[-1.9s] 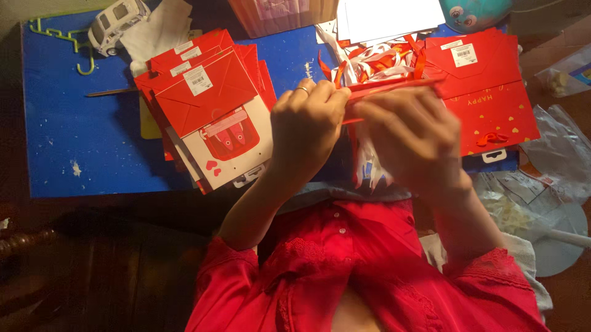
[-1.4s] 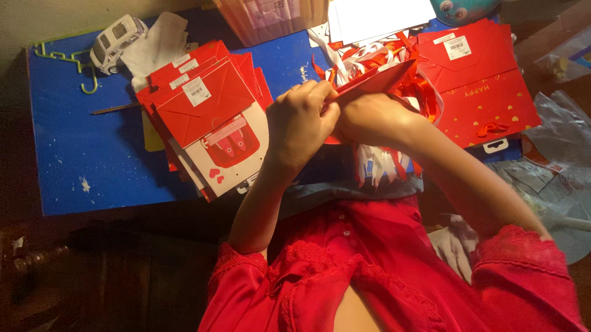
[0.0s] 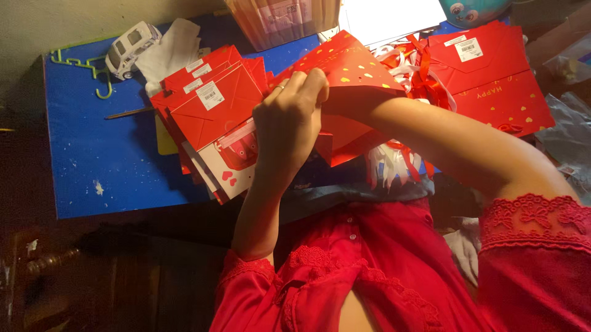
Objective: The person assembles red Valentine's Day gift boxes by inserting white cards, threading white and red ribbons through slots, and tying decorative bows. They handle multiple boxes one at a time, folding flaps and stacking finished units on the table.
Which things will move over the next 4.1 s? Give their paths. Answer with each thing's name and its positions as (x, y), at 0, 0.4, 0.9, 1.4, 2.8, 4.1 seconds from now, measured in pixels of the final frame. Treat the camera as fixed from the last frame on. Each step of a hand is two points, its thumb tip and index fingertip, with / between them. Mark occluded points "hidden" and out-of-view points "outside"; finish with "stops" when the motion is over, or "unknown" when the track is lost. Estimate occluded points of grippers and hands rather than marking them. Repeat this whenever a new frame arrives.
red gift bag with gold hearts: (340, 94) (349, 101) (366, 101) (353, 123) (324, 138) (240, 125)
white rectangular card: hidden hidden (411, 154) (476, 73) (405, 85) (433, 81)
left hand: (313, 91)/(317, 92) (297, 86)/(300, 84) (308, 90)/(318, 86) (323, 92)/(328, 89) (258, 143)/(259, 135) (389, 97)/(386, 80)
right hand: (329, 123)/(323, 118) (323, 115)/(313, 110) (445, 141)/(448, 131) (505, 93)/(504, 92) (363, 120)/(366, 92) (429, 124)/(439, 103)

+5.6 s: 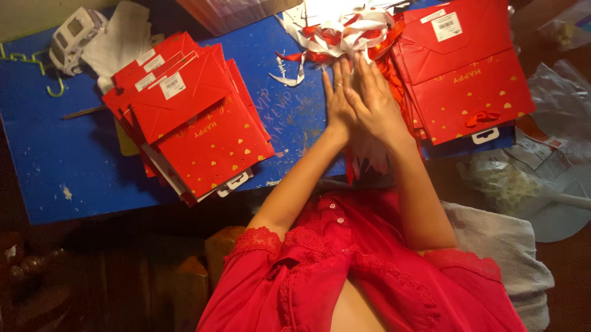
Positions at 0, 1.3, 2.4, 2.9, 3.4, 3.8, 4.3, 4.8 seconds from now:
red gift bag with gold hearts and ribbon handle: (464, 70) (465, 65) (347, 104) (331, 111) (331, 112) (328, 116) stops
left hand: (379, 83)/(362, 41) (469, 108)/(469, 102) (393, 185)/(394, 154) (367, 118)/(360, 115) (367, 125)/(362, 123) (372, 121)/(361, 115) (364, 123)/(362, 124) (367, 110)/(363, 114)
right hand: (348, 90)/(364, 55) (512, 139)/(522, 126) (400, 116)/(405, 91) (380, 122)/(378, 109) (372, 106)/(382, 90) (375, 107)/(375, 112) (376, 105)/(377, 116) (374, 114)/(371, 106)

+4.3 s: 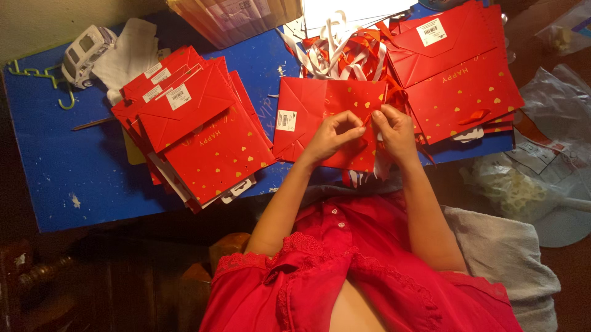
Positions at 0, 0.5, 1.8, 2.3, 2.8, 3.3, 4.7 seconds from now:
red gift bag with gold hearts and ribbon handle: (329, 123) (326, 125) (324, 129) (323, 129) (314, 121) (312, 120) (309, 123)
left hand: (363, 129)/(361, 130) (366, 116)/(362, 120) (359, 139)/(347, 111) (362, 151)/(360, 146) (352, 135)/(349, 132) (352, 135)/(347, 132) (343, 137)/(342, 134)
right hand: (374, 112)/(376, 123) (372, 120)/(369, 113) (369, 119)/(368, 111) (369, 119)/(367, 111) (361, 135)/(363, 128) (360, 130)/(363, 128) (349, 141)/(351, 135)

